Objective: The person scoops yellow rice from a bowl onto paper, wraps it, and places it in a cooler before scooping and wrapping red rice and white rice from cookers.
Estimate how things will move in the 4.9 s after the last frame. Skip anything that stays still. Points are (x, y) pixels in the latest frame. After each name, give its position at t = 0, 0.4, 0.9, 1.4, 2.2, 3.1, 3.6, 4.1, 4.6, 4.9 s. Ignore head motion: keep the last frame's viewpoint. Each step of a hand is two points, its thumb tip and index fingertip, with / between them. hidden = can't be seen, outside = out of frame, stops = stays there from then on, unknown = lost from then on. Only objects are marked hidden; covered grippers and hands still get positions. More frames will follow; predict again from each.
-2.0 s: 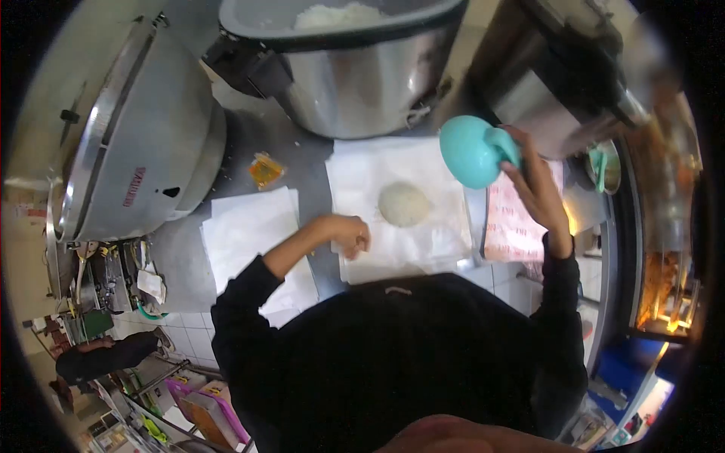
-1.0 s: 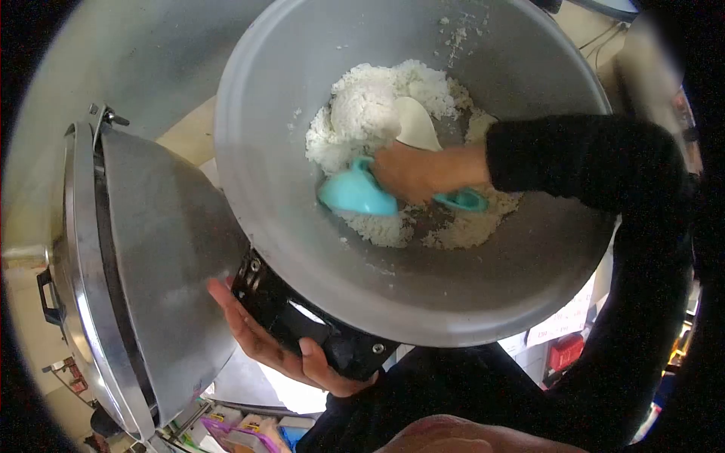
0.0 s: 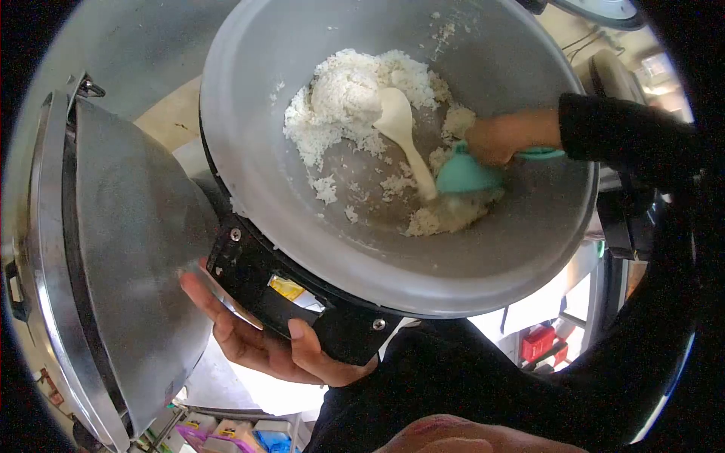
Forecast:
teal rice scoop: (478, 170) (396, 204) (357, 104) (355, 107) (339, 177) (369, 361) (290, 368) (290, 377) (518, 286) (522, 289)
rice portion in white wrapping paper: hidden (362, 224) (340, 173) (319, 127) (296, 168) (333, 353) (300, 356) (278, 357) stops
left hand: (292, 325)/(205, 305) (291, 352)/(216, 316) (297, 352)/(222, 324) (293, 347)/(222, 322) (302, 356)/(254, 337) (310, 396)/(272, 399) (311, 391)/(267, 393) (307, 392)/(273, 398) (402, 371)/(401, 361) (401, 366)/(399, 362)
right hand: (498, 165)/(493, 152) (389, 203)/(402, 222) (357, 86)/(366, 88) (379, 116)/(370, 110) (356, 171)/(356, 186) (363, 383)/(362, 405) (297, 389)/(273, 378) (309, 395)/(297, 384) (509, 312)/(522, 299) (464, 358)/(465, 347)

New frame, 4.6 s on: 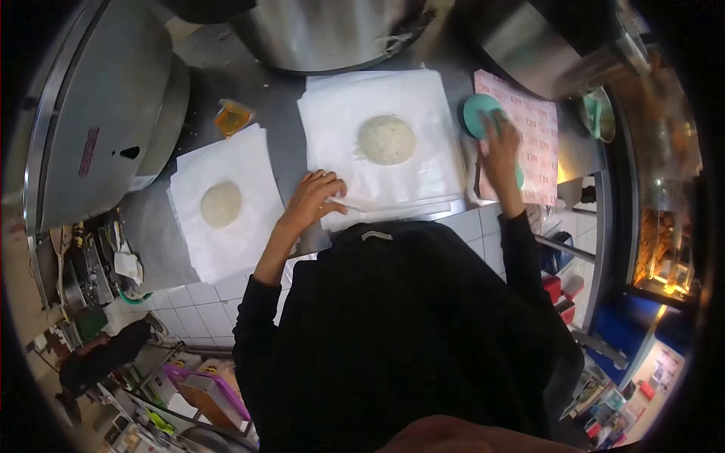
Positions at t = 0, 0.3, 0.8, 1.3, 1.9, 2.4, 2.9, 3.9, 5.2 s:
rice portion in white wrapping paper: (386, 139) (387, 140) (387, 139) (397, 167) (401, 159) (430, 145) (399, 160) (398, 165) (399, 173)
left hand: (344, 209)/(341, 194) (339, 196)/(338, 192) (328, 179)/(343, 159) (330, 201)/(334, 191) (348, 168)/(346, 153) (306, 231)/(317, 203) (378, 108)/(385, 82) (372, 167)/(365, 144) (377, 176)/(395, 156)
right hand: (476, 139)/(484, 114) (427, 200)/(423, 179) (378, 200)/(374, 190) (457, 197)/(458, 198) (403, 191)/(397, 160) (303, 189)/(276, 160) (405, 117)/(408, 106) (419, 174)/(418, 164) (423, 169)/(418, 157)

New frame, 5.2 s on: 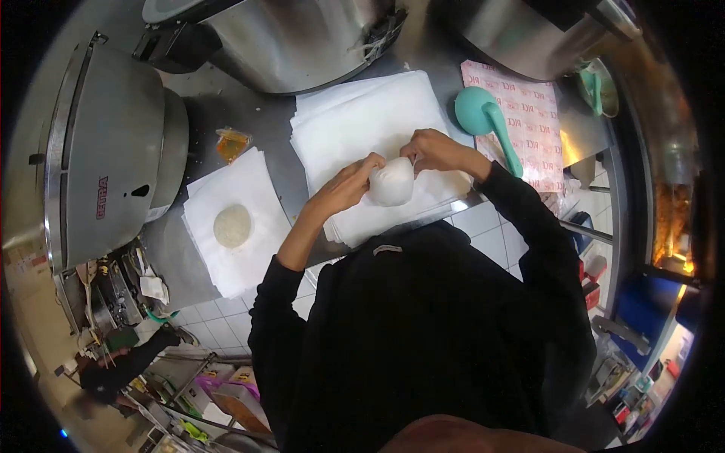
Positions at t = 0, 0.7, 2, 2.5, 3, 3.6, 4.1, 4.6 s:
rice portion in white wrapping paper: (391, 181) (383, 204) (380, 146) stops
rice portion in white wrapping paper: (232, 225) (232, 225) (232, 225) (232, 225) (232, 225) (235, 230) (250, 247) (243, 246)
left hand: (370, 186)/(384, 164) (393, 224)/(372, 185) (264, 274)/(254, 263) (269, 266)/(263, 266) (274, 270)/(271, 263) (250, 282)/(251, 278) (219, 296)/(224, 292) (254, 268)/(233, 256)
right hand: (415, 173)/(409, 162) (386, 199)/(364, 197) (269, 253)/(268, 248) (296, 268)/(288, 263) (275, 260)/(272, 257) (280, 243)/(267, 236) (256, 241)/(258, 239) (226, 228)/(216, 218)

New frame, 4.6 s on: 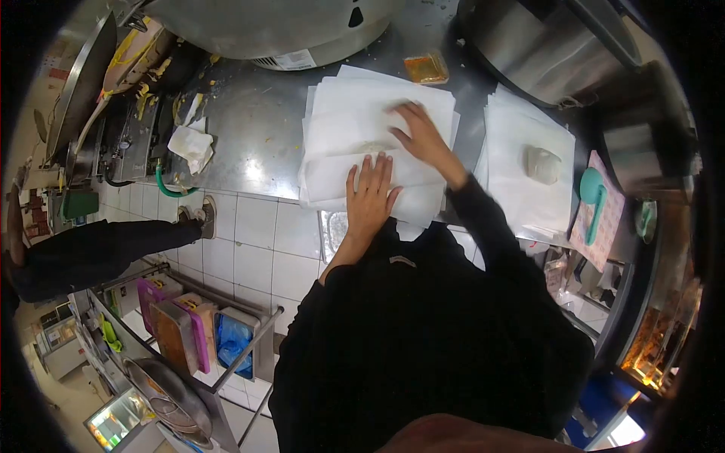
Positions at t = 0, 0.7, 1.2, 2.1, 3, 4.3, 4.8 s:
rice portion in white wrapping paper: (372, 162) (370, 168) (375, 168) (375, 165) (365, 201) (464, 135) hidden
left hand: (398, 188)/(389, 161) (379, 183)/(372, 161) (354, 175)/(345, 158) (357, 182)/(355, 165) (388, 221)/(375, 186) (471, 119)/(472, 117) unknown
right hand: (392, 131)/(392, 113) (390, 186)/(384, 172) (397, 172)/(396, 160) (401, 179)/(404, 162) (387, 200)/(378, 191) unknown

